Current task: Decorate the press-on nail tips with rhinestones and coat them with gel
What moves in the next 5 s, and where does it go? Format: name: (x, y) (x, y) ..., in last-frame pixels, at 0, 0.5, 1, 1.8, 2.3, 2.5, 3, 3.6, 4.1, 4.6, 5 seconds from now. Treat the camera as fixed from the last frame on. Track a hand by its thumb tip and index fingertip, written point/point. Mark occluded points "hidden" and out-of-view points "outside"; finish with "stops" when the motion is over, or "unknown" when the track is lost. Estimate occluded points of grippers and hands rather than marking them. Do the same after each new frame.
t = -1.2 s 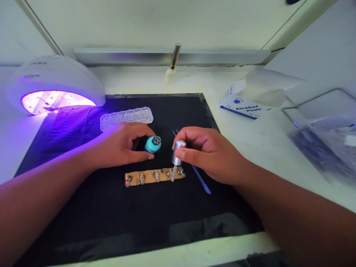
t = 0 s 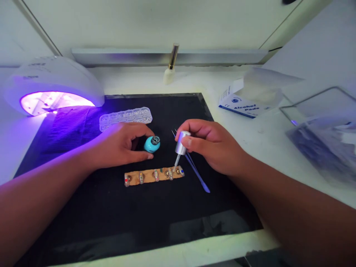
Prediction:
silver gel brush cap: (182, 145) (178, 149) (182, 143) (177, 146) (179, 151) (177, 152) (179, 143) (177, 145) (187, 140) (192, 91) (184, 113)
right hand: (176, 139)/(179, 143) (171, 147)/(175, 147) (176, 137)/(179, 141) (171, 143)/(176, 146) (171, 147)/(176, 149) (170, 149)/(174, 151) (173, 137)/(177, 143) (170, 141)/(176, 146) (175, 133)/(182, 138) (189, 68)/(195, 87) (180, 104)/(185, 111)

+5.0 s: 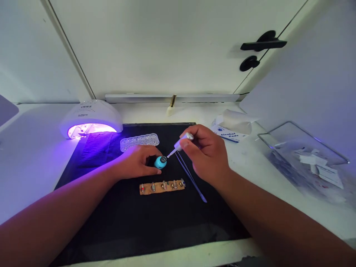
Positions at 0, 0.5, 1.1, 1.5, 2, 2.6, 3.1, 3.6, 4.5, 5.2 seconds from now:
silver gel brush cap: (181, 143) (171, 148) (169, 148) (172, 146) (174, 145) stops
right hand: (179, 139)/(182, 142) (167, 145)/(170, 147) (164, 148)/(168, 149) (168, 145)/(171, 146) (171, 142)/(174, 146) stops

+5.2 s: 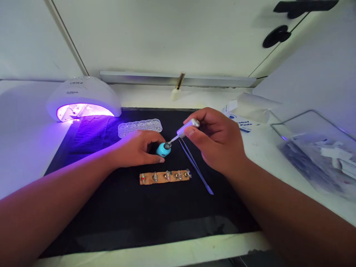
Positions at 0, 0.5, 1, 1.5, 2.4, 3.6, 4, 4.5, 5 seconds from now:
silver gel brush cap: (187, 128) (184, 130) (185, 130) (185, 130) (185, 140) (178, 161) (176, 158) (178, 156) (175, 155)
right hand: (182, 126)/(186, 128) (180, 128)/(184, 131) (180, 128)/(185, 131) (180, 128)/(184, 131) (177, 134)/(185, 139) (172, 158)/(179, 163) (170, 155)/(177, 159) (172, 151)/(178, 157) (169, 151)/(174, 155)

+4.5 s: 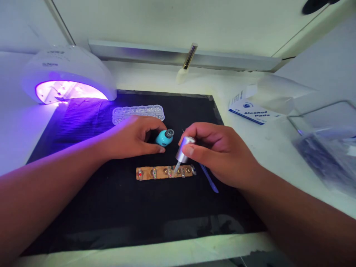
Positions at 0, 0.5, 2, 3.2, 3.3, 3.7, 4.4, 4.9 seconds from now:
silver gel brush cap: (185, 151) (180, 149) (179, 143) (180, 150) (179, 148) (179, 141) (179, 148) (179, 142)
right hand: (176, 144)/(184, 151) (172, 144)/(178, 149) (172, 137)/(178, 144) (170, 145)/(179, 151) (171, 145)/(179, 149) (171, 135)/(178, 142) (173, 144)/(176, 148) (174, 135)/(178, 141)

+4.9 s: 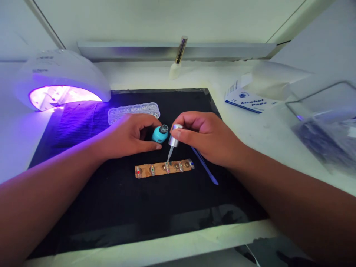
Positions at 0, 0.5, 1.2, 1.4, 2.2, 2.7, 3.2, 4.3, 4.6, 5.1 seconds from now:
turquoise gel bottle: (160, 133) (161, 134) (160, 134) (161, 134) (160, 134) (143, 113) (131, 134) (132, 139) stops
silver gel brush cap: (175, 137) (174, 138) (174, 137) (176, 135) (185, 127) (231, 80) (169, 87) (150, 113) (139, 128) (148, 118)
left hand: (160, 144)/(161, 135) (159, 144)/(161, 136) (161, 144)/(160, 136) (160, 144)/(160, 135) (160, 145)/(161, 133) (146, 132)/(144, 118) (135, 145)/(135, 134) (135, 150)/(138, 137) stops
right hand: (169, 130)/(174, 136) (166, 134)/(174, 139) (164, 133)/(175, 138) (166, 130)/(176, 136) (176, 122)/(182, 127) unknown

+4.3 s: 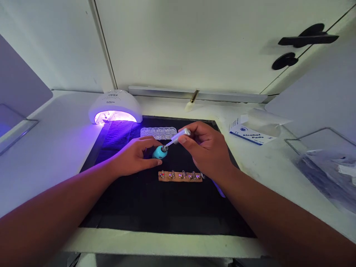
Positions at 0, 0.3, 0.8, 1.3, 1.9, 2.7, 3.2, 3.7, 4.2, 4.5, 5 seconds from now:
silver gel brush cap: (180, 136) (170, 145) (178, 139) (182, 137) (183, 136) (185, 136) (189, 149) (183, 162) (182, 156) stops
right hand: (176, 134)/(179, 136) (166, 147)/(169, 147) (175, 137)/(179, 141) (179, 134)/(183, 137) (180, 133)/(184, 138) (183, 130)/(185, 136) (187, 144)/(189, 149) (179, 158)/(184, 163) (177, 154)/(182, 158) (179, 151)/(183, 156) (176, 153)/(181, 158)

